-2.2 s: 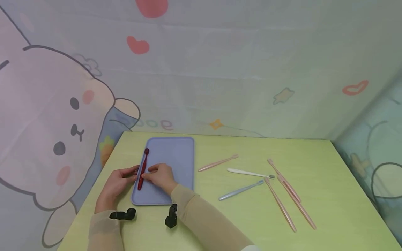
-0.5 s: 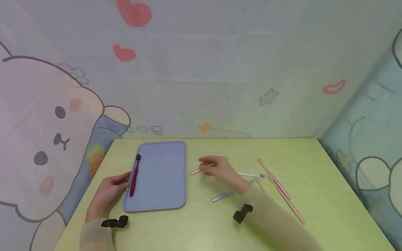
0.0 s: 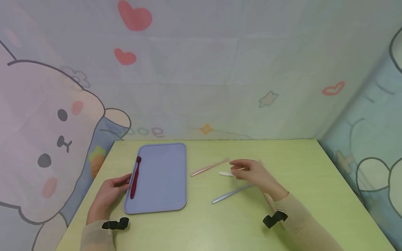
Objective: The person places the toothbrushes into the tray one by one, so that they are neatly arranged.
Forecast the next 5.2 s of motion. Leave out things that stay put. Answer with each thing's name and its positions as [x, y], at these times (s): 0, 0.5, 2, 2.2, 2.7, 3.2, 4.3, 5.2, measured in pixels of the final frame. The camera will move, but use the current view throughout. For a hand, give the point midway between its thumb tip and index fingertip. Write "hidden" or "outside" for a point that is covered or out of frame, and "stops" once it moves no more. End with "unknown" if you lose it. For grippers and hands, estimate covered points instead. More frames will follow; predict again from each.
right hand: [228, 165] [251, 166] [273, 178] [273, 179] [272, 179] [272, 180] stops

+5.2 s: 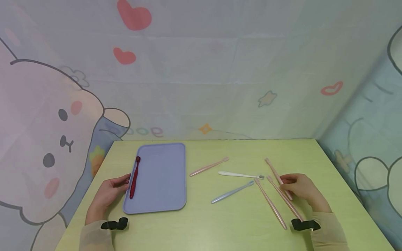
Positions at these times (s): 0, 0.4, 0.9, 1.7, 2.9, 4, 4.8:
pink toothbrush: [279, 179] [281, 176] [281, 169] [258, 165] [214, 175] [179, 185] [166, 187]
right hand: [274, 178] [276, 177] [274, 169] [253, 165] [212, 174] [179, 186] [166, 186]

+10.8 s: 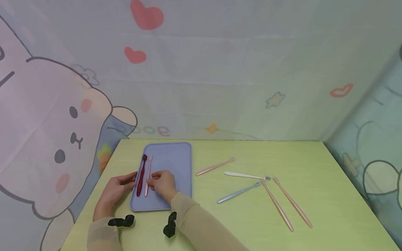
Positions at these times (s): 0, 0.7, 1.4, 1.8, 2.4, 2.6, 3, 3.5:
right hand: [151, 175] [158, 170] [166, 167] [181, 163] [203, 164] [212, 164] [229, 163] [251, 164]

